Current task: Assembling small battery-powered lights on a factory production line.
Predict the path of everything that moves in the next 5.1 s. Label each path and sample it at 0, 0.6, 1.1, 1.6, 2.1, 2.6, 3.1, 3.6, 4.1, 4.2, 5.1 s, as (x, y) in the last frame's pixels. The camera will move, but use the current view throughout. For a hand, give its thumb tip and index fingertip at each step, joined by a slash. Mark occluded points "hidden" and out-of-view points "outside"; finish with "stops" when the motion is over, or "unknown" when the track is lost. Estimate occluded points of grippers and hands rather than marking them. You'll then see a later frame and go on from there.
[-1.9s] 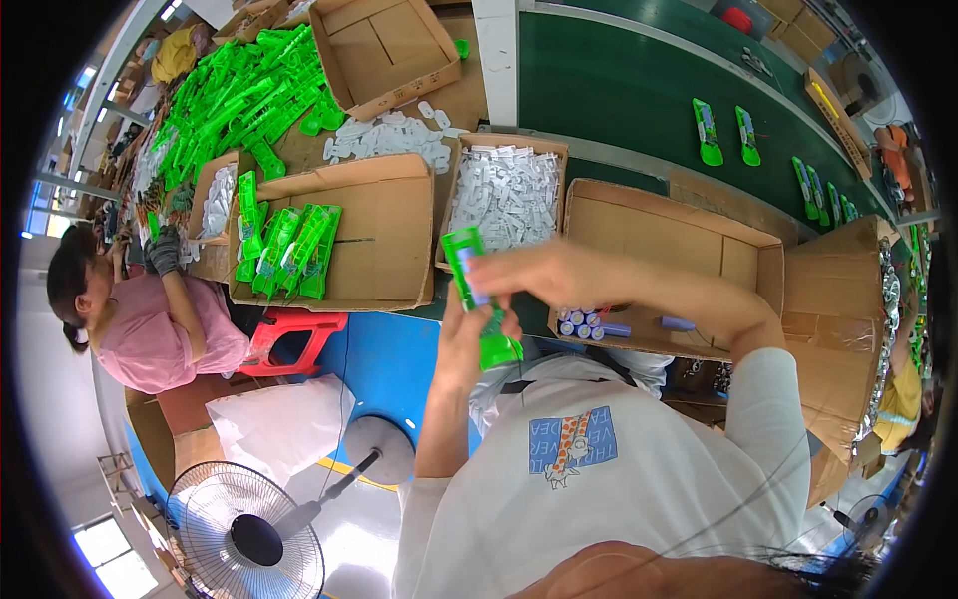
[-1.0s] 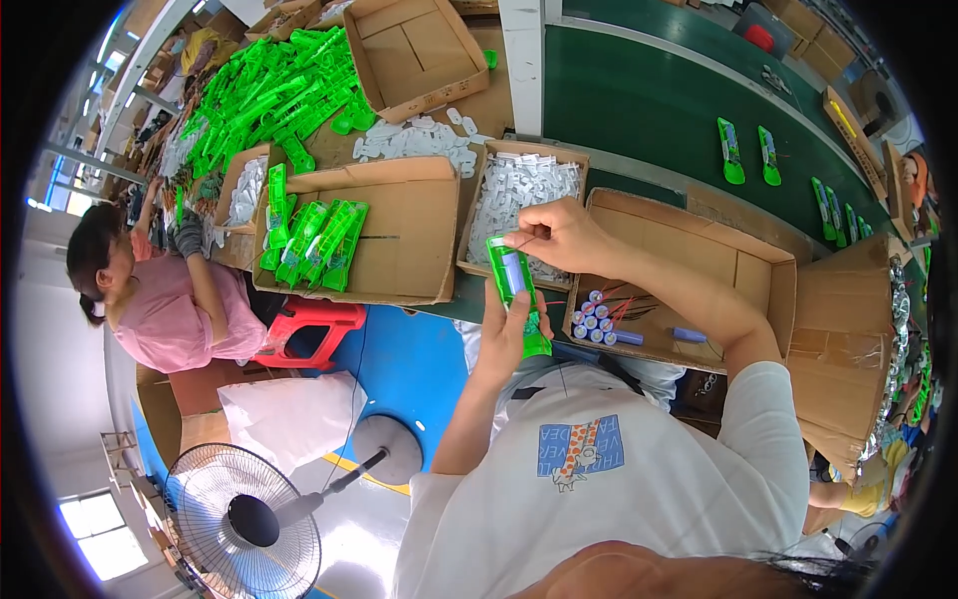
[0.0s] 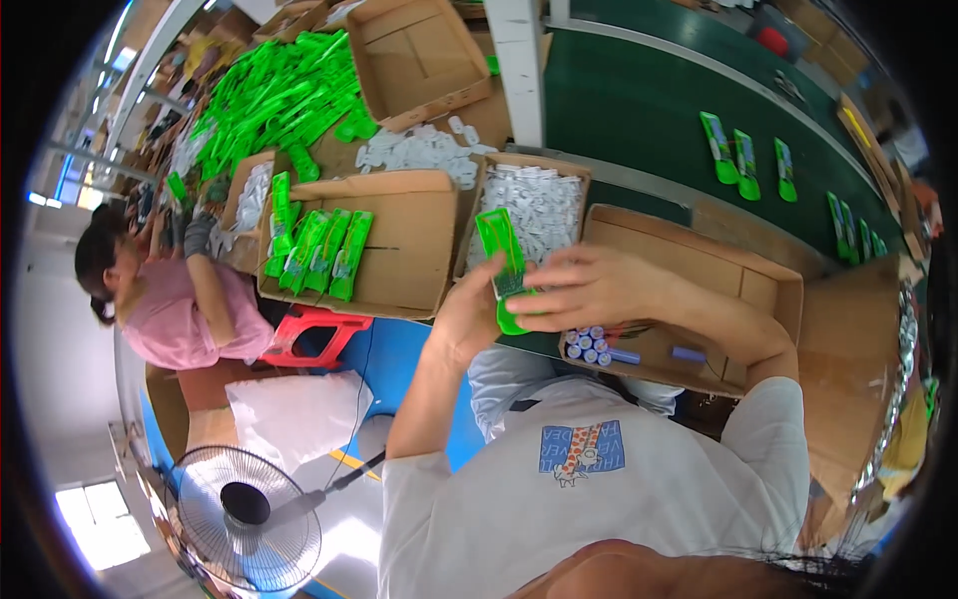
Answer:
green plastic light housing: (506, 270) (543, 293) (542, 291) (558, 343) (484, 316) (504, 333) (515, 324) (523, 323) (692, 138) (709, 128) (731, 158)
green plastic light housing: (352, 255) (352, 255) (352, 255) (352, 255) (352, 255) (352, 255) (352, 255) (352, 255) (352, 255) (352, 255) (538, 283)
purple battery with wires: hidden hidden hidden (567, 294) (476, 292) (502, 309) (512, 300) (524, 303) (694, 120) (712, 113) (730, 150)
small white plastic cover: hidden hidden hidden hidden hidden (507, 262) (500, 246) (513, 266) (697, 87) hidden hidden
left hand: (497, 260)/(509, 249) (536, 306)/(537, 274) (544, 309)/(541, 284) (561, 348)/(560, 309) (501, 321)/(491, 285) (504, 320)/(511, 304) (520, 311)/(521, 298) (532, 320)/(528, 306) (388, 249)/(373, 228) (344, 256)/(315, 238) (569, 311)/(554, 268)
right hand: (555, 294)/(539, 293) (555, 291)/(569, 285) (561, 320)/(570, 314) (591, 329)/(576, 308) (524, 274)/(502, 264) (518, 263)/(510, 257) (509, 257)/(497, 245) (522, 265)/(541, 257) (701, 97)/(693, 94) (713, 93)/(708, 92) (593, 319)/(589, 314)

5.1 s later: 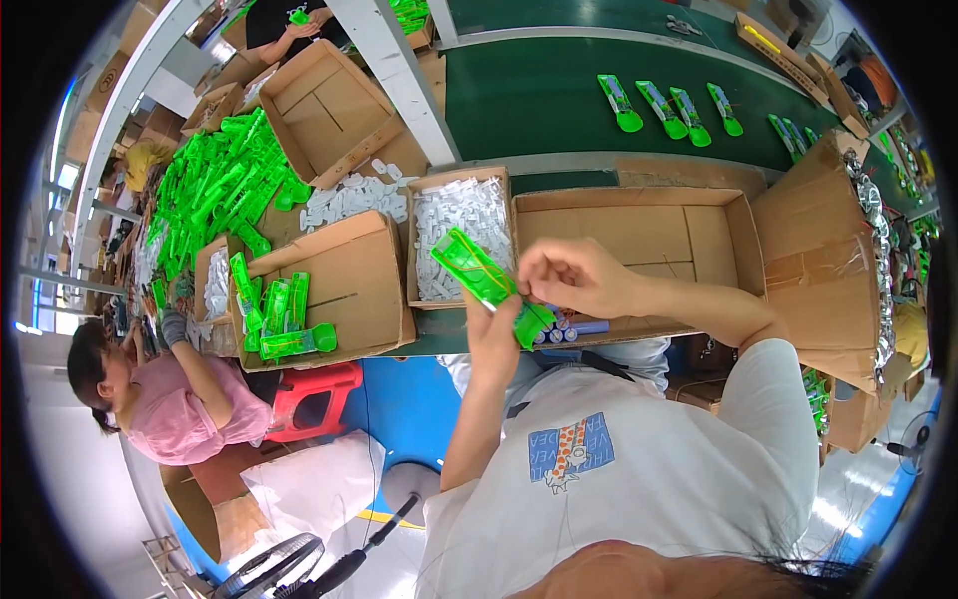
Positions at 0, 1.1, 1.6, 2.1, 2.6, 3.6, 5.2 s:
green plastic light housing: (491, 285) (505, 298) (502, 320) (489, 309) (445, 325) (457, 331) (610, 114)
green plastic light housing: (296, 341) (296, 341) (296, 341) (296, 341) (296, 341) (296, 341) (281, 311)
purple battery with wires: hidden hidden (546, 229) (485, 282) (445, 316) (453, 312) hidden
left hand: (517, 296)/(492, 262) (505, 307)/(495, 278) (519, 327)/(511, 296) (509, 319)/(493, 284) (472, 334)/(447, 306) (460, 339)/(464, 309) (314, 315)/(290, 323)
right hand: (539, 294)/(534, 291) (529, 328)/(538, 323) (562, 247)/(550, 241) (526, 323)/(499, 304) (475, 286)/(452, 285) (450, 269)/(441, 257) (574, 91)/(566, 80)

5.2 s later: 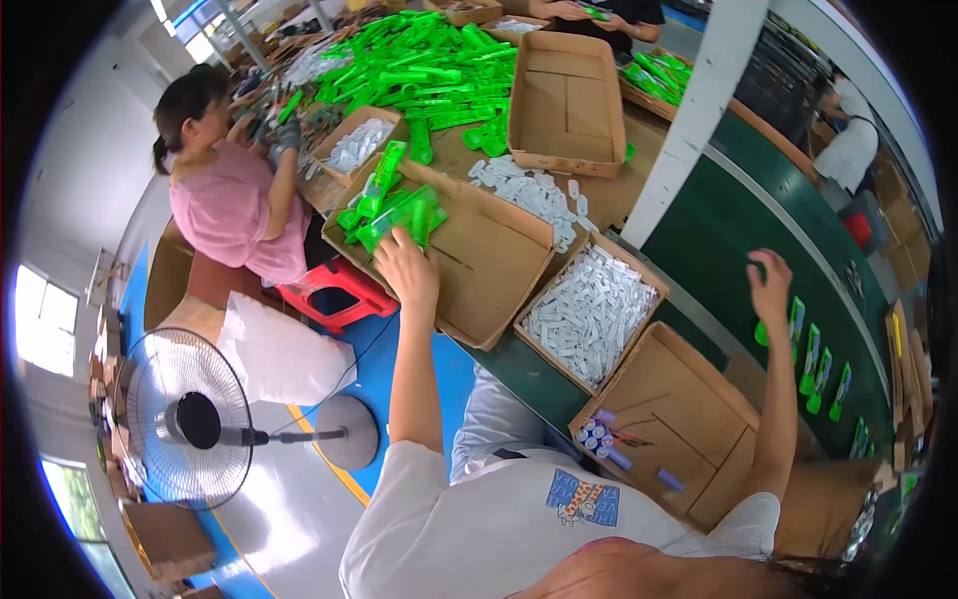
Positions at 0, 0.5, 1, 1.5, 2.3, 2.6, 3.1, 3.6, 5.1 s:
green plastic light housing: (401, 219) (585, 369) (596, 376) (574, 341) (577, 368) (589, 400) (541, 366) (537, 377) (765, 298)
purple battery with wires: hidden hidden hidden hidden (611, 408) (634, 402) (546, 347) (538, 361) (770, 285)
left hand: (423, 247)/(400, 234) (578, 378)/(584, 343) (555, 332)/(559, 317) (582, 371)/(577, 319) (568, 383)/(580, 356) (580, 410)/(596, 379) (542, 377)/(546, 349) (534, 382)/(547, 358) (409, 241)/(403, 230)
right hand: (752, 270)/(754, 256) (613, 305)/(601, 319) (621, 306)/(609, 324) (623, 344)/(621, 344) (612, 416)/(604, 396) (626, 396)/(622, 371) (567, 354)/(548, 328) (571, 301)/(575, 292) (779, 263)/(779, 262)

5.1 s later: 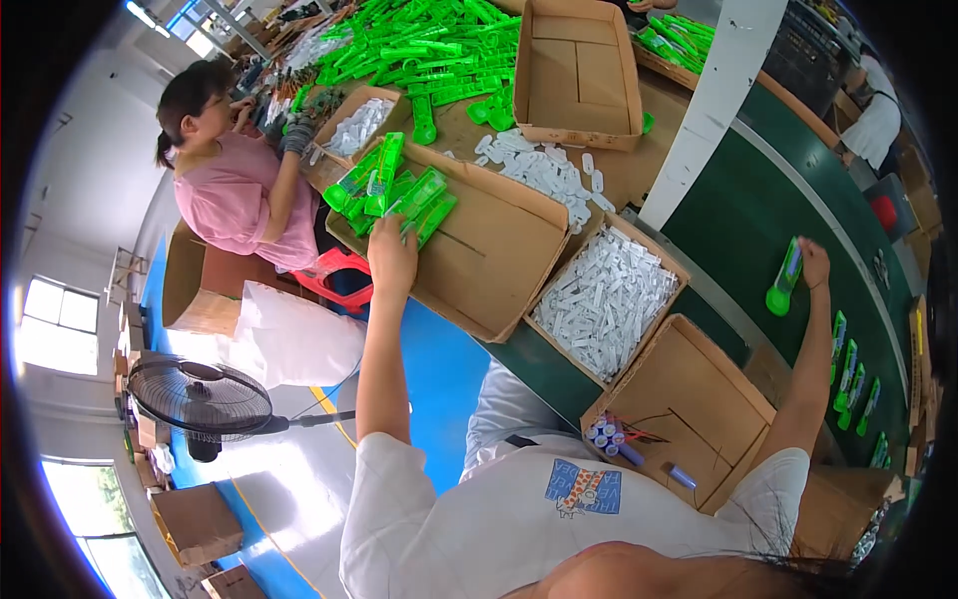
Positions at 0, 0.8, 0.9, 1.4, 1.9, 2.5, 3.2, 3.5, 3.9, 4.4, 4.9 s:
green plastic light housing: (784, 276) (808, 344) stops
green plastic light housing: (413, 204) (442, 215) (505, 255) (604, 353) (627, 374) (617, 393) (594, 399) (595, 408) (594, 405) (577, 427) (605, 424)
purple battery with wires: (790, 264) (812, 334) stops
purple battery with wires: hidden hidden hidden hidden hidden hidden hidden hidden hidden (603, 418) (615, 387)
left hand: (408, 228)/(400, 218) (440, 234)/(427, 209) (522, 277)/(517, 236) (607, 374)/(609, 318) (608, 391)/(622, 346) (599, 381)/(616, 363) (582, 403)/(587, 370) (584, 420)/(589, 385) (575, 409)/(585, 380) (570, 433)/(575, 405) (601, 430)/(613, 393)
right hand: (799, 239)/(799, 238) (642, 409)/(636, 394) (655, 392)/(659, 367) (649, 365)/(647, 355) (618, 388)/(630, 379) (605, 409)/(621, 418) (602, 437)/(610, 434) (605, 417)/(609, 405) (577, 431)/(588, 440) (595, 432)/(601, 414) (611, 449)/(605, 435)

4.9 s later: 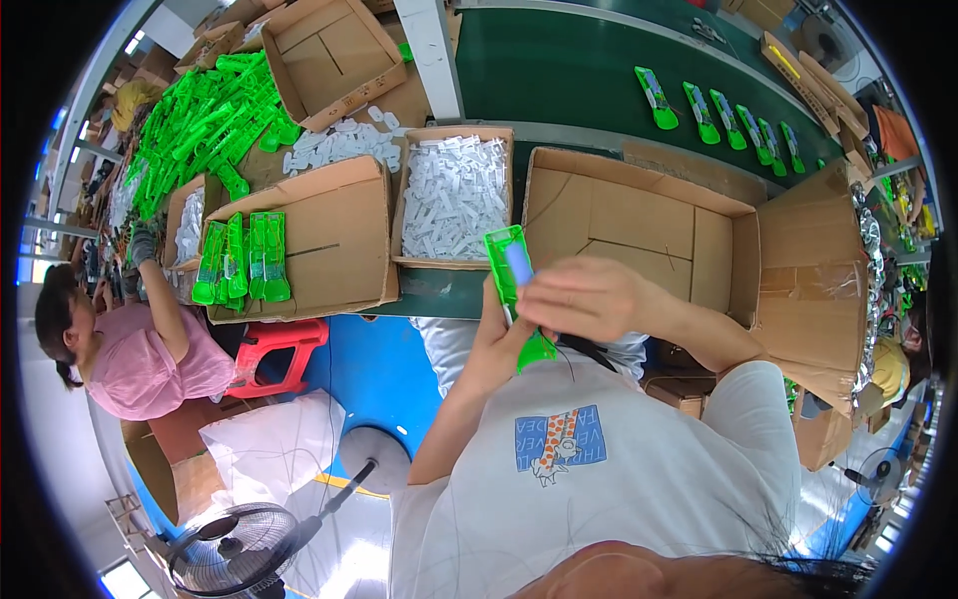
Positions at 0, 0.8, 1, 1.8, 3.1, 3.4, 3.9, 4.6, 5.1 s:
green plastic light housing: (519, 295) (420, 315) (430, 315) (437, 309) (633, 94) stops
green plastic light housing: (275, 256) (275, 256) (275, 256) (275, 256) (426, 241) (472, 259) (487, 295) (500, 291) (435, 306)
purple battery with wires: (518, 265) (419, 298) (429, 295) (449, 281) (630, 85) stops
purple battery with wires: hidden hidden hidden hidden hidden hidden (524, 290) (488, 270) (414, 290)
small white plastic cover: hidden hidden (441, 230) (437, 249) hidden hidden hidden hidden hidden
left hand: (535, 309)/(520, 270) (453, 321)/(440, 289) (464, 319)/(452, 289) (466, 292)/(462, 279) (438, 243)/(425, 218) (487, 280)/(466, 246) (493, 304)/(490, 276) (514, 302)/(506, 262) (445, 314)/(433, 282)
right hand: (549, 315)/(528, 304) (461, 227)/(461, 223) (448, 238)/(451, 230) (450, 248)/(460, 236) (507, 273)/(484, 276) (488, 277)/(496, 266) (538, 290)/(528, 270) (534, 306)/(500, 290) (454, 221)/(456, 214)

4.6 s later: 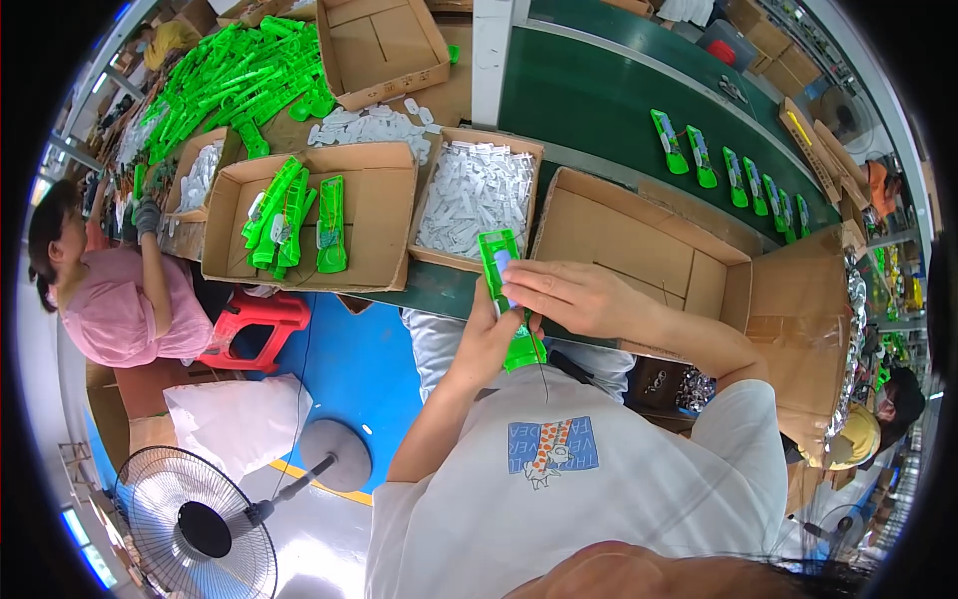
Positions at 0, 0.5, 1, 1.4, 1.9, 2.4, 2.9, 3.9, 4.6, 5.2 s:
green plastic light housing: (510, 297) (440, 300) (471, 302) (475, 289) (611, 123) (657, 135) stops
green plastic light housing: (331, 225) (331, 225) (331, 225) (331, 225) (331, 225) (455, 239) (476, 259) (512, 300) (452, 290) (474, 294)
purple battery with wires: (506, 273) (425, 278) (463, 281) (471, 270) (622, 102) (658, 127) stops
purple battery with wires: hidden hidden hidden hidden hidden hidden hidden (557, 258) (442, 263) (466, 272)
left hand: (521, 310)/(518, 270) (451, 311)/(443, 278) (476, 302)/(475, 279) (489, 286)/(485, 275) (394, 228)/(392, 211) (468, 233)/(462, 210) (487, 266)/(485, 238) (523, 311)/(522, 277) (464, 298)/(458, 264) (482, 304)/(469, 263)
right hand: (541, 317)/(515, 293) (469, 225)/(472, 219) (462, 222)/(458, 220) (479, 240)/(495, 237) (631, 85)/(623, 78) (519, 239)/(497, 234) (497, 265)/(507, 263) (550, 288)/(547, 266) (478, 229)/(466, 223) (467, 224)/(454, 214)

